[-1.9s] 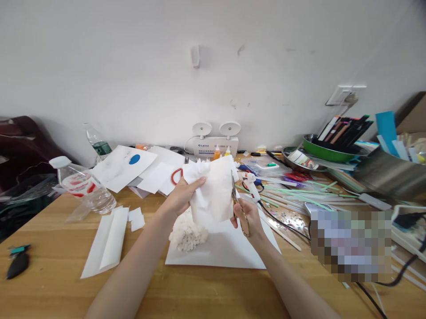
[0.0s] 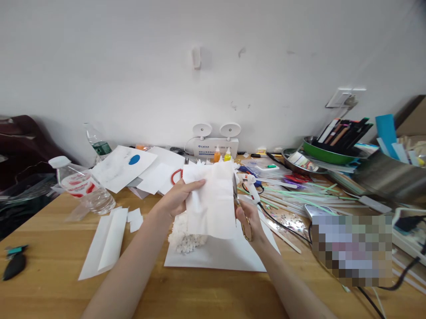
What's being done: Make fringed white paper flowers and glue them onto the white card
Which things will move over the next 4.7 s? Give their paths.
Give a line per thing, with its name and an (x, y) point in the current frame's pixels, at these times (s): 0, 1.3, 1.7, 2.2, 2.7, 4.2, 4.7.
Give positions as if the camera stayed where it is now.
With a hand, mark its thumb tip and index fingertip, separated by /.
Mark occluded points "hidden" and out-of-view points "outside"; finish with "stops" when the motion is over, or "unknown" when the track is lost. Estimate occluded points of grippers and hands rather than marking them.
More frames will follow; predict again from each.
white tissue sheet: (210, 198) (214, 198) (215, 199) (215, 198) (216, 201) (188, 171) (191, 173)
gold-handled scissors: (238, 205) (240, 204) (240, 202) (241, 201) (242, 201) (231, 210) (225, 214)
left hand: (208, 181)/(209, 179) (212, 184)/(212, 178) (212, 184)/(212, 177) (213, 184)/(213, 179) (214, 187)/(215, 183) (173, 161)/(177, 156) (179, 164)/(183, 160)
right hand: (237, 207)/(233, 217) (235, 201)/(239, 216) (234, 200)/(240, 215) (236, 199)/(240, 216) (236, 199)/(241, 215) (226, 211)/(221, 214) (221, 218)/(218, 221)

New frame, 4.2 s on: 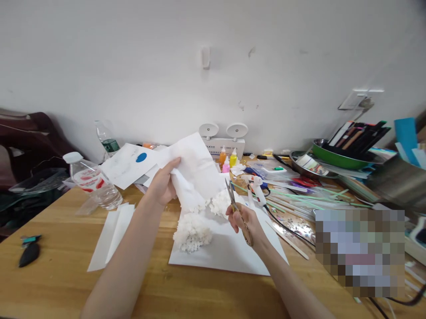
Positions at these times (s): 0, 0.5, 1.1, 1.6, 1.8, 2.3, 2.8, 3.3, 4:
white tissue sheet: (195, 170) (198, 172) (198, 173) (198, 173) (198, 173) (198, 173) (198, 173) (199, 172) (205, 178)
left hand: (181, 160)/(185, 155) (187, 163)/(190, 159) (187, 163)/(191, 159) (187, 163)/(191, 159) (188, 163)/(191, 159) (187, 162)/(191, 159) (186, 162)/(191, 159) (187, 163)/(191, 159) (196, 167)/(199, 164)
right hand: (233, 212)/(227, 215) (228, 218)/(224, 221) (228, 218)/(224, 222) (227, 219)/(224, 222) (227, 219)/(225, 222) (225, 218)/(226, 223) (223, 217)/(227, 223) (226, 216)/(227, 223) (230, 215)/(226, 221)

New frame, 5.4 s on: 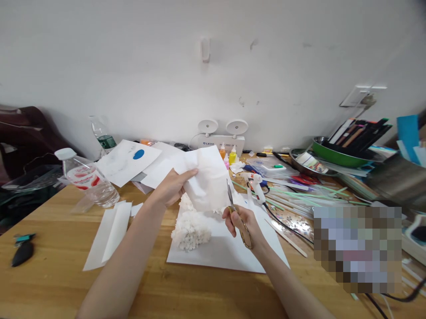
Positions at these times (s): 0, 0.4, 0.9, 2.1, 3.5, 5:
white tissue sheet: (205, 179) (206, 180) (205, 178) (206, 176) (213, 185) (212, 183)
left hand: (199, 170)/(201, 165) (200, 170)/(202, 167) (198, 167)/(201, 162) (197, 166)/(200, 161) (213, 183)/(213, 169) (204, 169)/(206, 164)
right hand: (231, 211)/(225, 219) (230, 211)/(225, 219) (229, 209)/(227, 218) (228, 209)/(228, 219) (234, 206)/(235, 222) (228, 206)/(238, 222)

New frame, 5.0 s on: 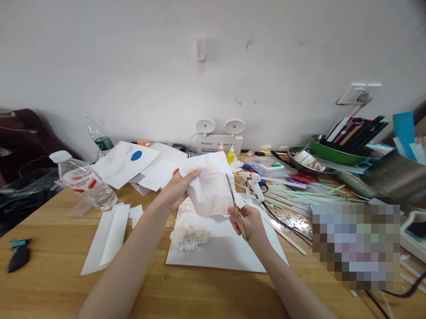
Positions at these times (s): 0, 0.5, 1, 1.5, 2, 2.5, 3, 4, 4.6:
white tissue sheet: (210, 183) (212, 187) (216, 191) (218, 192) (216, 193) (218, 192) (217, 191) (217, 190) (220, 201)
gold-handled scissors: (235, 205) (237, 207) (239, 206) (239, 206) (238, 207) (240, 205) (241, 204) (239, 204) (244, 204)
left hand: (201, 169)/(204, 165) (205, 173)/(207, 170) (210, 177)/(211, 175) (221, 187)/(219, 174) (223, 187)/(217, 175) (214, 178)/(212, 171) (213, 177)/(210, 171) (210, 175)/(207, 172) (219, 181)/(219, 179)
right hand: (226, 206)/(236, 222) (230, 205)/(237, 223) (233, 204)/(237, 218) (232, 205)/(235, 218) (230, 205)/(233, 218) (233, 204)/(237, 217) (233, 203)/(238, 216) (233, 204)/(239, 218) (236, 201)/(240, 215)

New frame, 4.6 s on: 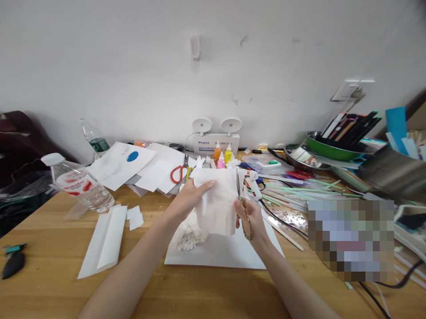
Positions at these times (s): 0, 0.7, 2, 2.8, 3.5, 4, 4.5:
white tissue sheet: (216, 200) (219, 200) (143, 200) (151, 208) stops
gold-handled scissors: (241, 202) (241, 201) (277, 186) (303, 184) stops
left hand: (215, 180)/(215, 178) (215, 180)/(214, 176) (147, 188)/(142, 186) (246, 200)/(243, 196) (249, 195)/(248, 198) (250, 191)/(245, 189) (248, 192)/(245, 192)
right hand: (233, 200)/(237, 214) (233, 199)/(236, 213) (274, 187)/(261, 196) (301, 184)/(284, 190) (300, 183)/(283, 189) stops

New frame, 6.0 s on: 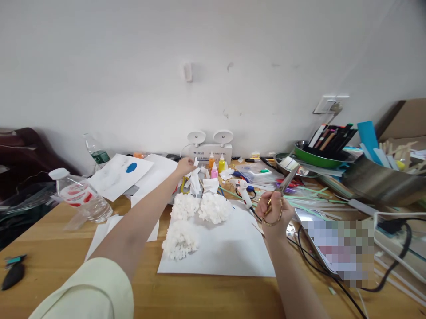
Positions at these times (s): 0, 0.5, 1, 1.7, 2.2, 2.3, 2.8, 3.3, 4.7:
white tissue sheet: (148, 222) (148, 222) (164, 223) (193, 226) (207, 231) (208, 231) (188, 183) (195, 178) (200, 181)
gold-handled scissors: (280, 192) (269, 194) (256, 198) (229, 209) (238, 203) (238, 204) (231, 212) (222, 216) (223, 215)
left hand: (196, 167)/(195, 163) (145, 188)/(147, 187) unknown
right hand: (276, 192)/(264, 197) (265, 194)/(255, 200) (251, 198)/(245, 205) (221, 211)/(222, 221) (226, 207)/(230, 215) (227, 207)/(230, 214) (224, 210)/(219, 211) (213, 215)/(212, 216) (215, 212)/(217, 219)

